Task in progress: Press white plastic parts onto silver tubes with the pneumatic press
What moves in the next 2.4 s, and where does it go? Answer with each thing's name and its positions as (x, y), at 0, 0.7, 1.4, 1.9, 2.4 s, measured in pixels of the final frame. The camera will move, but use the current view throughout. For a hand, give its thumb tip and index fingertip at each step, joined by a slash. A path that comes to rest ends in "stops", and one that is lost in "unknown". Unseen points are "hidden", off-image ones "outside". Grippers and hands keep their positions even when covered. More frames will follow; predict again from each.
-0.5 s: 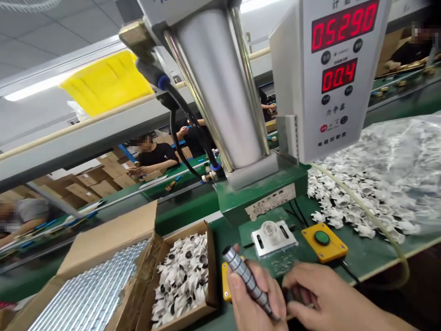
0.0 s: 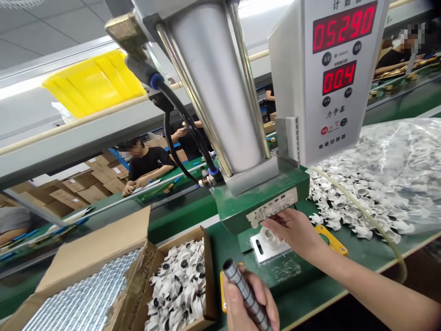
stack of silver tubes: (247, 296) (222, 300) (243, 296) (264, 292) (272, 284)
white plastic part: (269, 236) (269, 236) (269, 236) (269, 236) (293, 234)
left hand: (231, 284)/(244, 270) (227, 296)/(225, 286) unknown
right hand: (263, 219)/(269, 229) (328, 249)/(320, 239) (324, 251)/(320, 244) (285, 239)/(281, 220) (283, 237)/(275, 234)

